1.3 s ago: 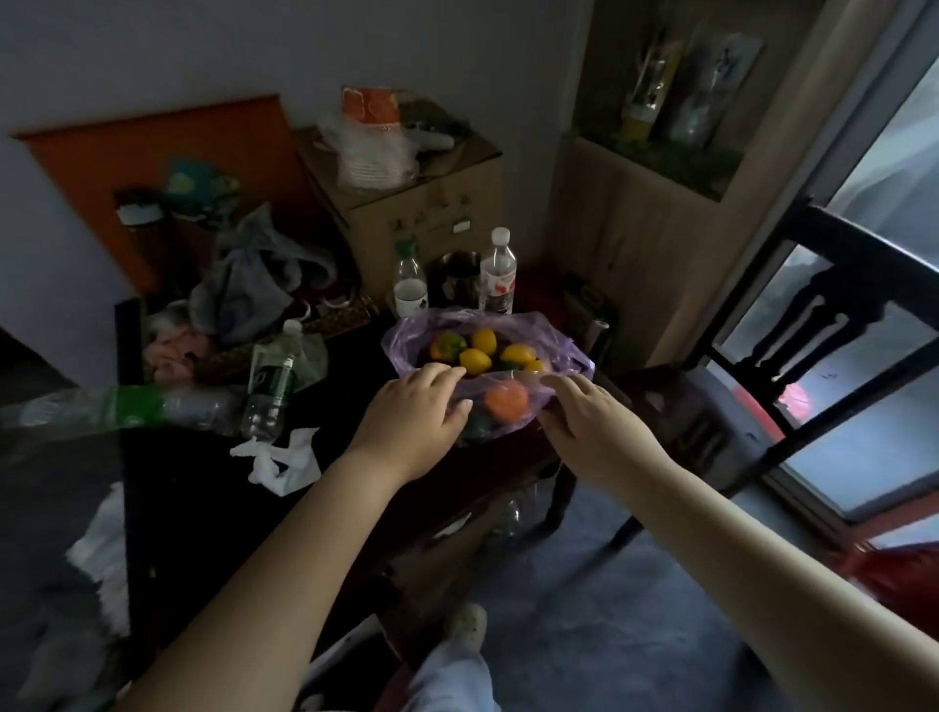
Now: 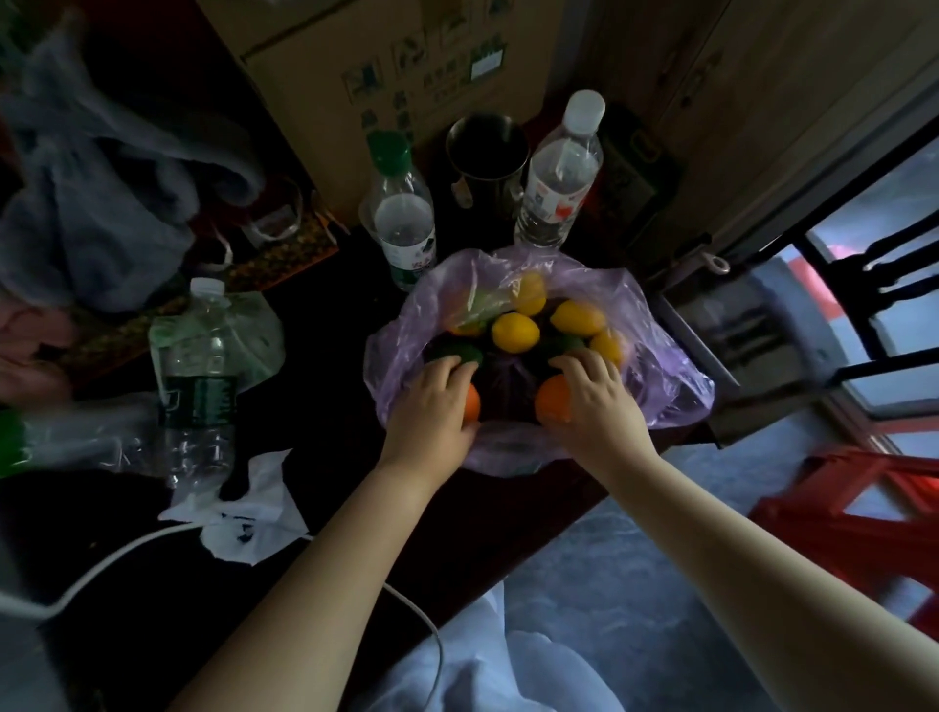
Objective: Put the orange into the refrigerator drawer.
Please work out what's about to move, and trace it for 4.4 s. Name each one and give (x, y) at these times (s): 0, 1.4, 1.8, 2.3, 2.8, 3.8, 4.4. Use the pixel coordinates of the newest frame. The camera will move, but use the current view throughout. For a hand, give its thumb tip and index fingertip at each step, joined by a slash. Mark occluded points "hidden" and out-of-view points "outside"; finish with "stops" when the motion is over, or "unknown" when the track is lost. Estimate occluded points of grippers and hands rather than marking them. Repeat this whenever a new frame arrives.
orange: (462, 404) (825, 581) outside outside hidden hidden hidden
orange: (558, 399) outside hidden hidden hidden hidden hidden
left hand: (473, 420)/(471, 361) outside unknown
right hand: (544, 419)/(557, 359) outside unknown

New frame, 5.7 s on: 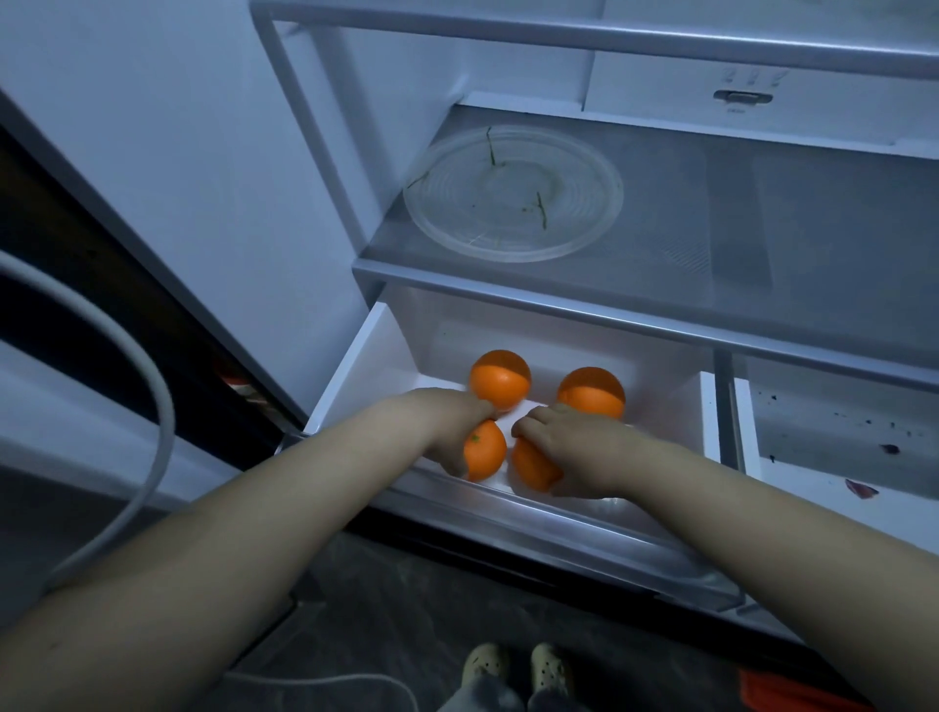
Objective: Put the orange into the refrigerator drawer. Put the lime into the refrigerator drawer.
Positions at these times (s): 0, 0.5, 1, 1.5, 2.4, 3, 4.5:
orange: (477, 449) (474, 461) (461, 479) stops
left hand: (465, 475)/(499, 412) (464, 464)/(488, 419) (492, 423)/(497, 395) (452, 392)/(428, 331) unknown
right hand: (543, 475)/(508, 422) (545, 478)/(516, 429) (538, 471)/(515, 418) (502, 426)/(481, 366) unknown

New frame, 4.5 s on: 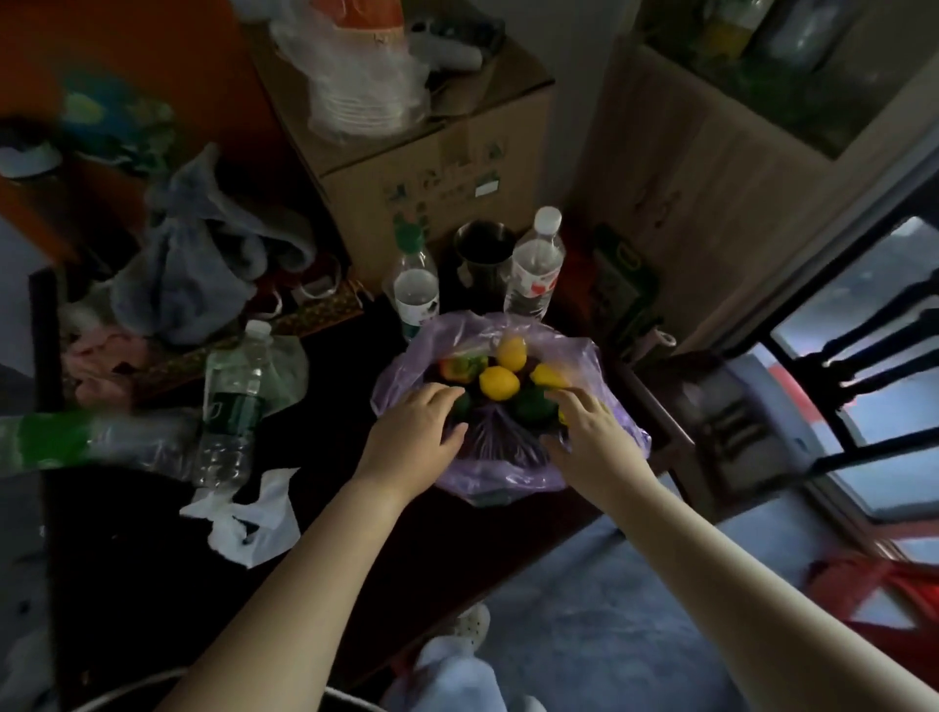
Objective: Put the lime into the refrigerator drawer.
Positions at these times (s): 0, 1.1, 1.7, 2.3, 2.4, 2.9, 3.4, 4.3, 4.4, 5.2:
green lime: (456, 404) (486, 397) outside hidden hidden hidden hidden hidden hidden hidden
green lime: (534, 407) (542, 405) outside hidden hidden hidden hidden hidden hidden hidden
left hand: (464, 419)/(463, 383) (481, 418)/(490, 371) outside unknown
right hand: (540, 437)/(548, 388) (542, 426)/(548, 375) outside unknown

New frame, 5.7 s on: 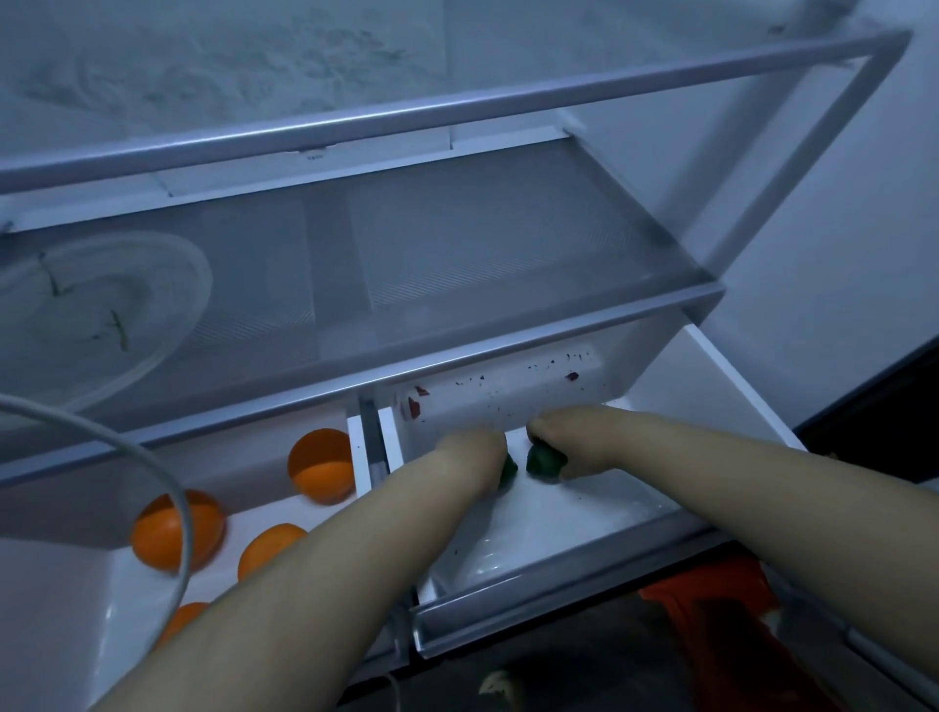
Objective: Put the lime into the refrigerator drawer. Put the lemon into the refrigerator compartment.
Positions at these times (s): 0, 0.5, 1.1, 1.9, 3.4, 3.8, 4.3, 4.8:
green lime: (502, 470) (485, 488) (485, 488) hidden hidden hidden hidden hidden
left hand: (483, 469)/(484, 454) (518, 462)/(504, 425) outside/(478, 538) unknown
right hand: (549, 473)/(545, 447) (542, 450)/(525, 409) (678, 652)/(627, 501) unknown

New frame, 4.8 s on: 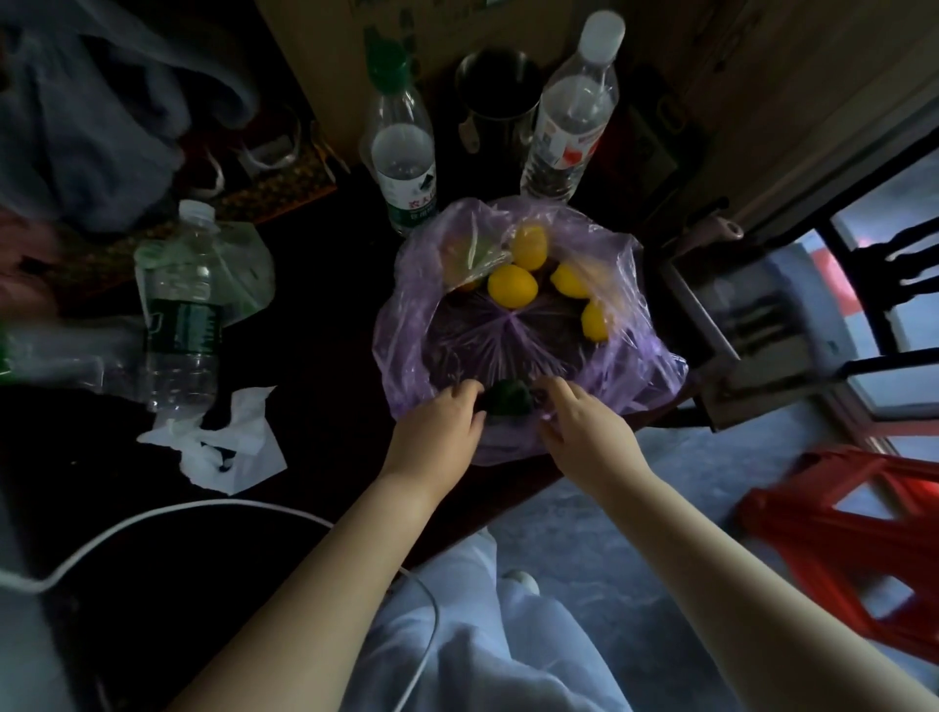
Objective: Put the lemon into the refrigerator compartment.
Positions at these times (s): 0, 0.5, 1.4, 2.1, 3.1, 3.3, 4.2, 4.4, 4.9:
green lime: (506, 398) (514, 396) (516, 391) (704, 617) hidden hidden hidden hidden hidden
yellow lemon: (512, 286) (512, 286) (525, 295) (828, 642) hidden hidden hidden hidden hidden
left hand: (484, 406)/(481, 381) (521, 407)/(513, 366) (537, 421)/(513, 366) (735, 662)/(729, 569) unknown
right hand: (543, 420)/(536, 379) (543, 354)/(546, 310) (515, 312)/(531, 274) (785, 667)/(852, 600) unknown

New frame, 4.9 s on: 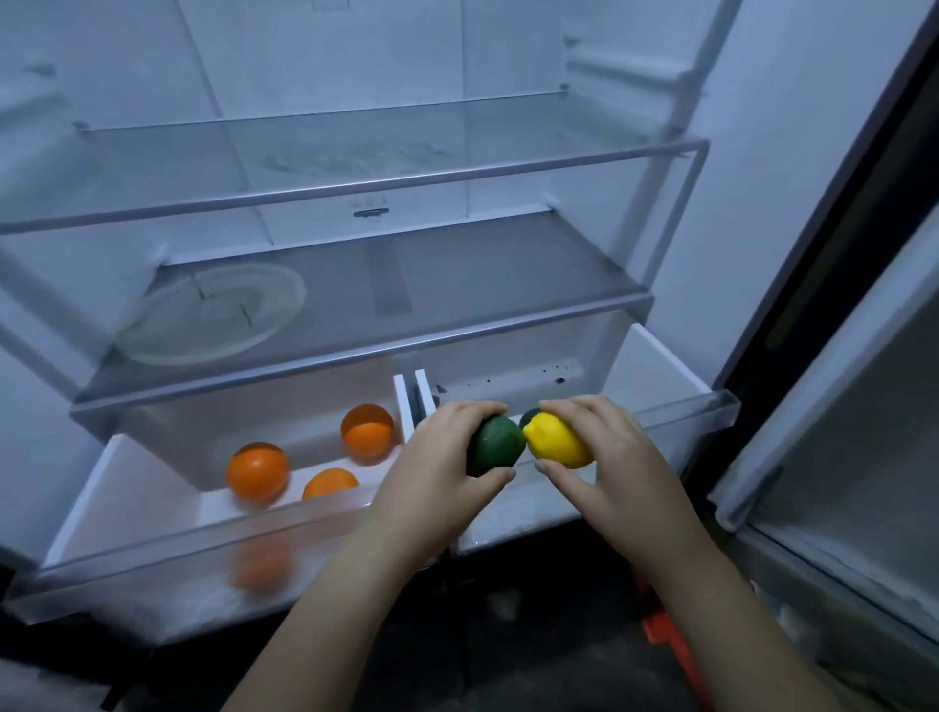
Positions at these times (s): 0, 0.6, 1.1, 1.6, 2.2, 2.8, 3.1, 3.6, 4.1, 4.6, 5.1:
green lime: (494, 445) (530, 343) (553, 385) (546, 433) (538, 446) (546, 434) (546, 434) hidden hidden hidden hidden
yellow lemon: (558, 439) (557, 338) (539, 293) (539, 289) (537, 291) (540, 286) (548, 284) (548, 284) hidden hidden hidden
left hand: (515, 467)/(509, 404) (532, 369)/(517, 330) (548, 412)/(547, 379) (543, 455)/(534, 436) (531, 465)/(528, 445) (547, 427)/(535, 407) (545, 363)/(529, 339) (463, 414)/(415, 394) unknown
right hand: (536, 464)/(538, 410) (549, 356)/(539, 320) (532, 309)/(529, 275) (538, 305)/(532, 260) (537, 307)/(534, 267) (541, 305)/(541, 263) (549, 287)/(549, 257) (467, 355)/(447, 319) outside unknown

